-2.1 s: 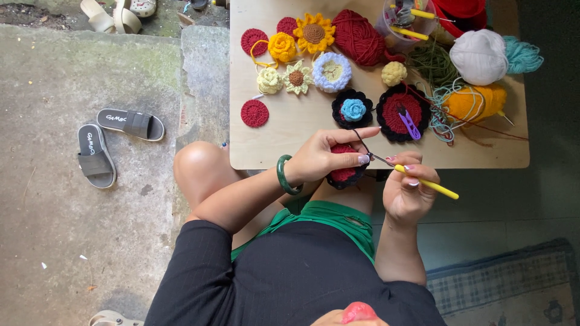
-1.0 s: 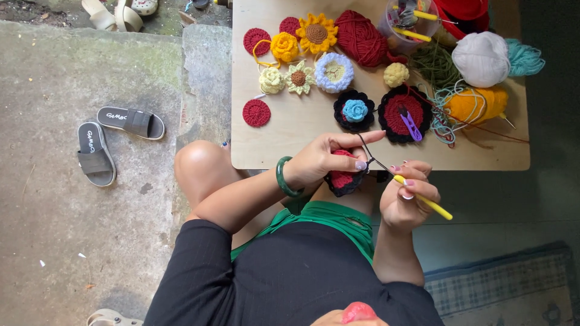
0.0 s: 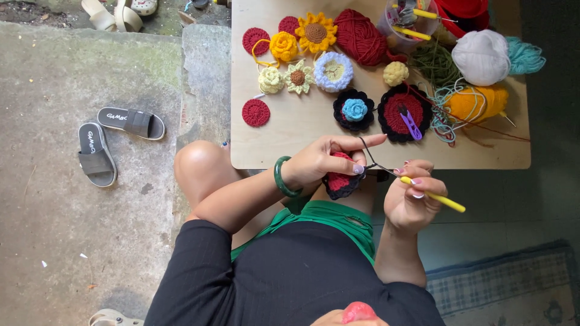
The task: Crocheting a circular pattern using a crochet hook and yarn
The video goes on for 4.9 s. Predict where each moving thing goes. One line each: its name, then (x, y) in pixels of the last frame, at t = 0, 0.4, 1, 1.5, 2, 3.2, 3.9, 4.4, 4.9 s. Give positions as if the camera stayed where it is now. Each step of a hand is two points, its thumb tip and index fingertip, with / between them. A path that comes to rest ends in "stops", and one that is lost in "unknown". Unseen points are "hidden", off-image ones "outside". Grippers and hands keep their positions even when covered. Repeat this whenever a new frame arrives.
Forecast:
yellow-handled crochet hook: (424, 191) (421, 175) (406, 182) (399, 178) (392, 192) (415, 163) (415, 157) (412, 160) (402, 184)
red crochet circle with black yarn edging: (343, 176) (348, 175) (352, 170) (360, 175) (367, 175) (361, 164) (361, 165) (361, 166) (351, 157)
left hand: (361, 169)/(382, 138) (367, 173)/(380, 159) (365, 149)/(362, 157) (369, 170)/(381, 143) (373, 172)/(382, 132) (367, 165)/(377, 131) (368, 164)/(377, 127) (367, 165)/(377, 125) (367, 154)/(368, 110)
right hand: (416, 191)/(413, 186) (424, 179)/(417, 172) (387, 172)/(396, 169) (383, 168)/(392, 169) (375, 172)/(382, 173) (409, 158)/(409, 152) (409, 152)/(409, 147) (404, 153)/(403, 148) (385, 168)/(386, 163)

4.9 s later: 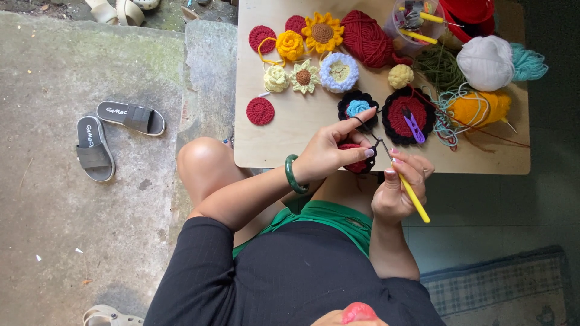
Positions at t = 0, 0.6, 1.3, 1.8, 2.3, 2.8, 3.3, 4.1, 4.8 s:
yellow-handled crochet hook: (407, 186) (417, 184) (405, 165) (391, 162) (395, 165) (398, 167) (424, 170) (416, 195) (399, 190)
red crochet circle with black yarn edging: (356, 158) (355, 158) (358, 158) (354, 170) (356, 170) (358, 169) (364, 161) (360, 171) (358, 167)
left hand: (372, 155)/(374, 111) (370, 153)/(362, 95) (370, 150)/(346, 83) (360, 126)/(349, 80) (355, 121)/(344, 77) (358, 118)/(352, 76) (371, 154)/(376, 139) (369, 157)/(374, 147) (368, 153)/(375, 135)
right hand: (390, 169)/(391, 164) (404, 171)/(401, 164) (395, 160)/(381, 161) (369, 166)/(370, 164) (373, 169)/(373, 169) (376, 169)/(375, 169) (418, 164)/(392, 163) (403, 189)/(395, 177) (382, 173)/(391, 172)

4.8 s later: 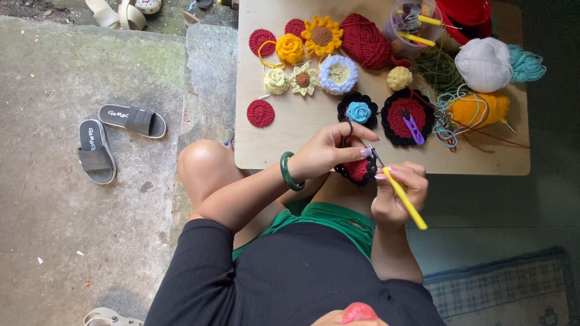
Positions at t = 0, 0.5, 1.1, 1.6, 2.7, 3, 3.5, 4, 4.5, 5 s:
yellow-handled crochet hook: (399, 190) (394, 162) (403, 158) (394, 181) (392, 167) (379, 172) (395, 151) (397, 153) (399, 156) (410, 171)
red crochet circle with black yarn edging: (358, 168) (358, 159) (370, 155) (358, 189) (354, 167) (365, 157) (354, 157) stops
left hand: (368, 154)/(374, 136) (369, 145)/(375, 115) (373, 169)/(379, 116) (342, 147)/(327, 147) (357, 167)/(366, 138) (364, 153)/(376, 138) (365, 155)/(367, 126) (365, 155)/(368, 126) (361, 153)/(368, 126) (356, 153)/(364, 133)
right hand: (382, 173)/(391, 172) (382, 153)/(387, 150) (393, 146)/(402, 145) (379, 179)/(385, 174) (378, 162)/(387, 161) (369, 158)/(376, 160) (393, 148)/(397, 146) (393, 149)/(398, 149) (391, 153)/(397, 153) (390, 166)/(399, 164)

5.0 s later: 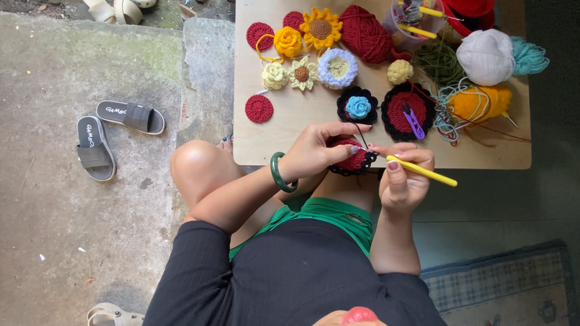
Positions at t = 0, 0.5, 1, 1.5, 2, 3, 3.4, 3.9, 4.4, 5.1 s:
yellow-handled crochet hook: (411, 167) (399, 186) (392, 186) (420, 168) (385, 192) (416, 185) (419, 177) (388, 187) (420, 168) (392, 189)
red crochet circle with black yarn edging: (352, 157) (352, 151) (359, 163) (359, 159) (360, 165) (352, 164) (355, 166) (363, 167) (360, 172) (360, 164)
left hand: (356, 149)/(365, 128) (360, 146)/(368, 123) (368, 158)/(374, 128) (367, 154)/(377, 133) (372, 160)/(380, 139) (361, 158)/(375, 138) (367, 163)/(381, 139) (369, 164)/(380, 134) (371, 164)/(381, 144) (369, 154)/(378, 129)
right hand: (391, 162)/(400, 159) (377, 169)/(381, 169) (376, 171)/(377, 171) (412, 167)/(410, 165) (376, 173)/(372, 171) (403, 183)/(401, 178) (413, 175)/(410, 173) (377, 177)/(370, 173) (418, 169)/(408, 164) (378, 172)/(372, 171)

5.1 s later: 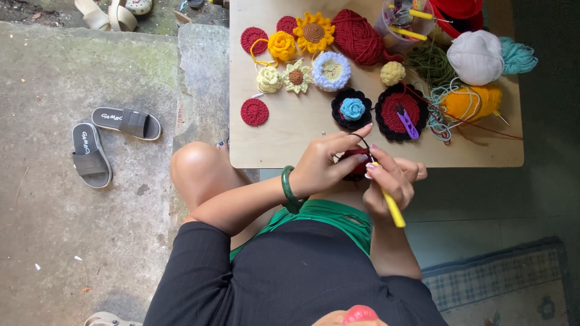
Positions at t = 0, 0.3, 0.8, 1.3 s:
yellow-handled crochet hook: (386, 189) (403, 191) (409, 180) (410, 180)
left hand: (363, 156)/(371, 131) (361, 166)/(373, 138) (369, 171)/(379, 146) (366, 168)/(375, 135)
right hand: (373, 173)/(366, 172) (386, 182)/(380, 181) (403, 181)/(400, 178) (404, 181)/(396, 174)

